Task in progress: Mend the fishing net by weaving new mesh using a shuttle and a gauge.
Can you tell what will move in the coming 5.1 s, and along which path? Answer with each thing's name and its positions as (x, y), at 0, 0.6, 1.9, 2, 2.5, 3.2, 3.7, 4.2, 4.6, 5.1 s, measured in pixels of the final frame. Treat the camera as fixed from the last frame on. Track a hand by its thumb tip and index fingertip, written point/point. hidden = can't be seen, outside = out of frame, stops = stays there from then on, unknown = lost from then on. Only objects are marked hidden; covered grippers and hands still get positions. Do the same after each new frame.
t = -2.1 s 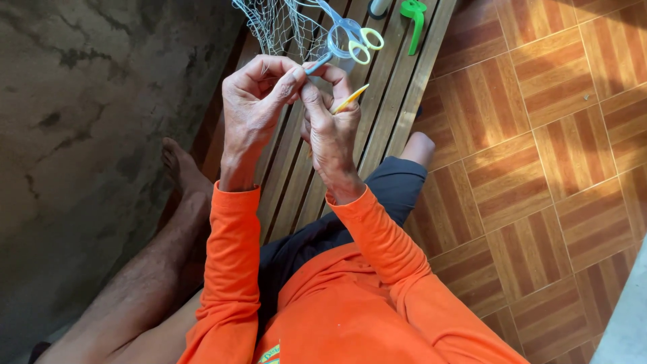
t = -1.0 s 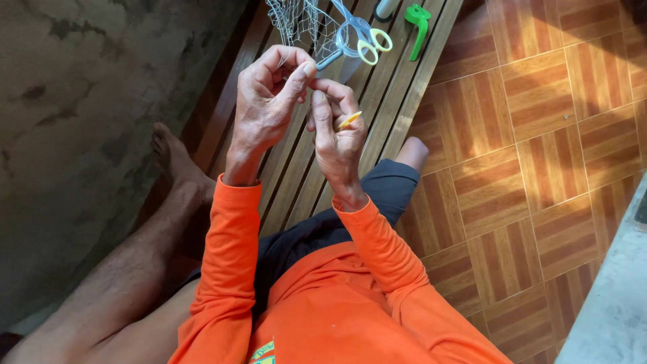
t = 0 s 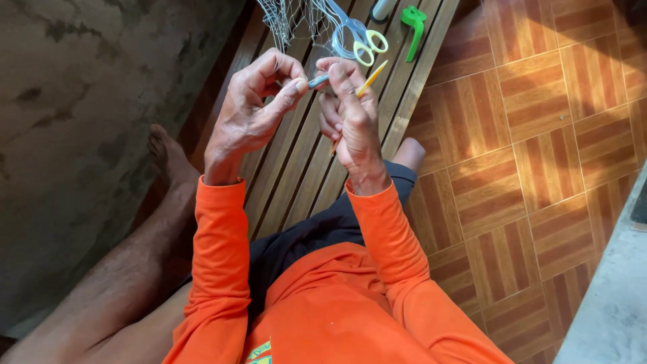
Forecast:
yellow bamboo netting shuttle: (361, 92) (362, 95) (351, 89) (352, 90) (356, 87) (335, 94) (326, 96) (321, 97) (310, 92) (301, 89)
small gray cylindrical gauge: (318, 80) (319, 82) (320, 69) (312, 70) (305, 62) (304, 61) (297, 61) (302, 65) (299, 55) (295, 62)
white fishing net: (298, 20) (298, 23) (308, 27) (309, 28) (300, 33) (307, 20) (299, 16) (311, 9) (312, 3) outside
left hand: (305, 83)/(301, 88) (310, 83)/(306, 88) (302, 79)/(308, 81) (295, 80)/(305, 71) (275, 78)/(282, 87) (293, 73)/(276, 60) (295, 75)/(270, 57) (293, 75)/(270, 58) (285, 69)/(274, 71) (282, 77)/(274, 85)
right hand: (337, 71)/(322, 70) (331, 76)/(320, 71) (350, 92)/(342, 81) (351, 94)/(343, 80) (355, 95)/(338, 87) (333, 98)/(330, 77) (325, 99)/(319, 89) (324, 100)/(317, 93) (312, 102)/(307, 88) (303, 101)/(298, 90)

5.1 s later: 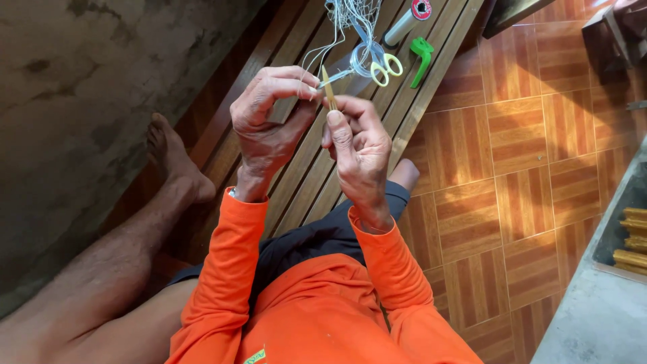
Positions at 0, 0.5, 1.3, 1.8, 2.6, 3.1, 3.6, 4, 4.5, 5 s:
yellow bamboo netting shuttle: (333, 103) (332, 105) (340, 96) (343, 96) (324, 106) (337, 116) (383, 161) (397, 146) (373, 106) (384, 106)
small gray cylindrical gauge: (335, 78) (339, 93) (348, 97) (350, 96) (306, 76) (328, 84) (370, 90) (377, 82) (359, 111) (344, 119)
white fishing net: (352, 18) (354, 23) (357, 33) (357, 34) (327, 34) (340, 33) (364, 43) (368, 34) (358, 46) (347, 46)
left hand: (318, 90)/(312, 96) (322, 93)/(316, 87) (332, 102)/(336, 98) (334, 106)/(340, 104) (295, 80)/(290, 74) (315, 91)/(310, 83) (358, 98)/(358, 87) (360, 83)/(365, 84) (344, 109)/(345, 103) (332, 113)/(335, 107)
right hand: (333, 115)/(329, 104) (340, 123)/(334, 109) (347, 112)/(358, 107) (350, 109)/(358, 105) (333, 116)/(325, 108) (349, 133)/(340, 121) (377, 171)/(362, 163) (394, 157)/(373, 157) (382, 106)/(350, 107) (362, 104)/(354, 99)

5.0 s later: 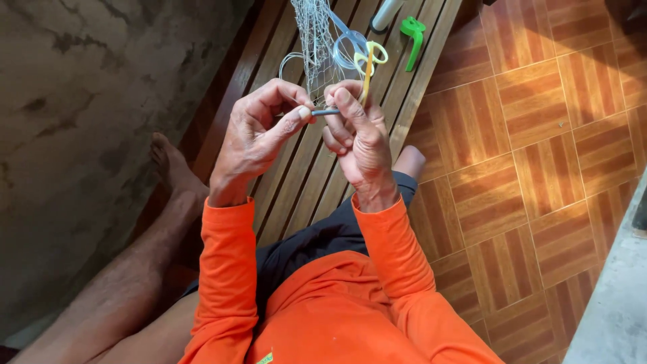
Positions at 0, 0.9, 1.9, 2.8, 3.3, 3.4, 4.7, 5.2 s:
yellow bamboo netting shuttle: (365, 93) (339, 110) (312, 114) (334, 93) (416, 100) (415, 111) (335, 152) (371, 109)
small gray cylindrical gauge: (325, 112) (320, 80) (335, 91) (344, 99) (326, 95) (328, 95) (326, 99) (325, 122)
white fishing net: (315, 36) (301, 32) (313, 23) (317, 26) (311, 45) (314, 48) (316, 42) (317, 48)
left hand: (309, 108)/(312, 101) (301, 82)/(303, 76) (313, 94)/(312, 87) (319, 105)/(317, 98) (309, 98)/(311, 97) (312, 99)/(313, 97) (302, 104)/(311, 98) (309, 114)/(316, 114)
right hand: (342, 95)/(333, 90) (330, 125)/(326, 104) (299, 126)/(304, 114) (320, 94)/(358, 74) (426, 112)/(411, 93) (445, 121)/(421, 104) (349, 145)/(334, 142) (386, 98)/(377, 89)

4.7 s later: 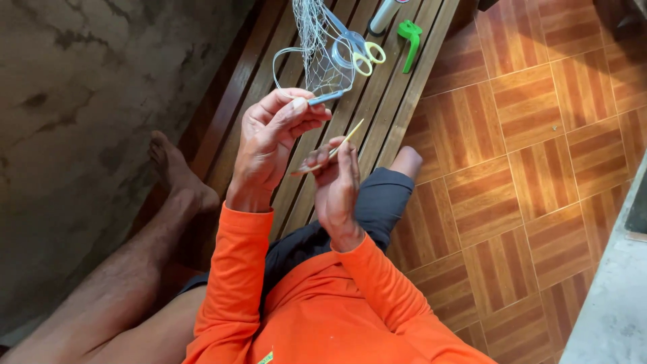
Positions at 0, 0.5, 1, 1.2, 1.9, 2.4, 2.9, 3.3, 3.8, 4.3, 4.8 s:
yellow bamboo netting shuttle: (334, 152) (369, 110) (316, 107) (313, 106) (315, 108) (337, 117) (325, 212) (307, 205) (273, 203) (290, 201) (258, 184)
small gray cylindrical gauge: (326, 98) (326, 120) (313, 114) (315, 115) (325, 123) (330, 116) (340, 104) stops
white fishing net: (316, 42) (318, 47) (305, 44) (307, 41) (317, 39) (334, 40) (330, 53) (330, 59) (331, 59) (326, 52) (323, 52)
left hand: (303, 102)/(311, 97) (310, 112)/(316, 112) (292, 107)/(300, 117) (293, 108)/(299, 118) (304, 115)/(307, 120) (318, 112)/(320, 114) (321, 105)/(327, 105) (324, 111)/(331, 107) (331, 116)/(331, 107) stops
right hand: (347, 145)/(333, 142) (384, 99)/(375, 91) (330, 110)/(319, 101) (327, 110)/(317, 102) (300, 112)/(360, 77) (337, 122)/(337, 100) (352, 212)/(332, 208) (308, 213)/(286, 218) (276, 212)/(249, 219) (297, 202)/(274, 209) (263, 183)/(237, 189)

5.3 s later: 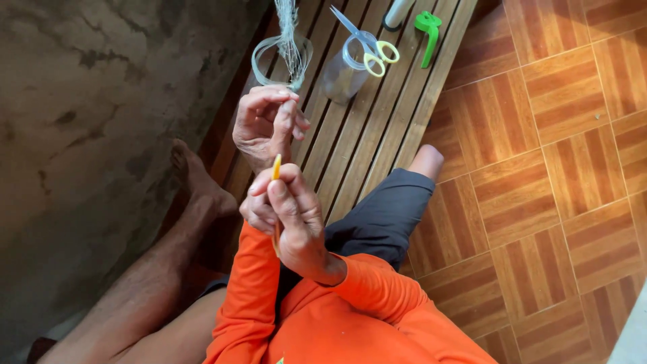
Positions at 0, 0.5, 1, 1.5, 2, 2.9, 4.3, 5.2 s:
yellow bamboo netting shuttle: (276, 187) (287, 189) (308, 191) (298, 174) (323, 155) (296, 106) (420, 92) (457, 101)
small gray cylindrical gauge: (294, 88) (247, 70) (273, 65) (293, 68) (281, 77) (294, 91) (298, 92) (306, 94)
white fishing net: (288, 36) (247, 25) (265, 21) (268, 18) (255, 32) (265, 33) (267, 34) (270, 34)
left hand: (289, 100)/(284, 95) (268, 84)/(235, 61) (283, 94)/(244, 73) (299, 90)/(294, 74) (252, 96)/(291, 98) (246, 107)/(287, 116) (273, 104)/(276, 107) (299, 105)/(295, 94)
right hand: (278, 184)/(254, 189) (292, 184)/(273, 194) (317, 172)/(297, 180) (304, 163)/(283, 165) (331, 139)/(308, 137) (305, 111)/(294, 102) (474, 89)/(462, 72) (519, 101)/(479, 94)

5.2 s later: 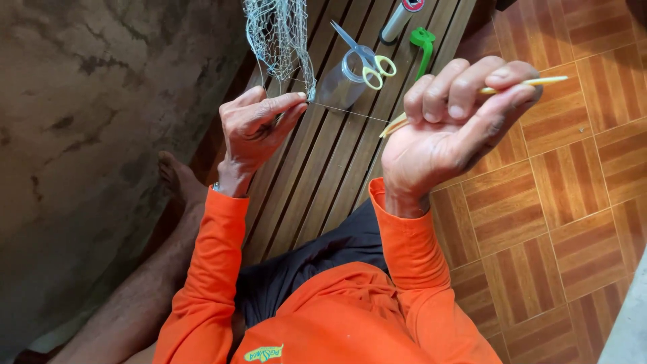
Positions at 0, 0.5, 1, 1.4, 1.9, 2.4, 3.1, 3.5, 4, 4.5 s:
yellow bamboo netting shuttle: (465, 96) (443, 116) (415, 77) (330, 124) (345, 149) (316, 144) (303, 111) (304, 110) (309, 107) (403, 85)
small gray cylindrical gauge: (311, 94) (312, 94) (319, 84) (308, 72) (301, 82) (293, 83) (312, 90) (317, 107) (334, 105) (304, 88)
white fishing net: (278, 34) (281, 33) (301, 25) (284, 18) (280, 27) (270, 20) (278, 26) (283, 21) (294, 20) (273, 20)
left hand: (304, 104)/(301, 93) (306, 101)/(304, 100) (304, 87)/(307, 92) (315, 107)/(295, 104) (271, 88)/(312, 103) (270, 91)/(296, 115) (266, 90)/(296, 128) (272, 89)/(294, 123) (284, 93)/(296, 135) (289, 102)/(277, 120)
right hand: (525, 95)/(486, 90) (482, 117)/(450, 112) (424, 63)/(422, 41) (338, 130)/(326, 110) (359, 116)/(343, 111) (304, 113)/(301, 102) (304, 114)/(308, 99) (294, 117)/(324, 92) (319, 99)/(323, 90) (463, 94)/(468, 81)

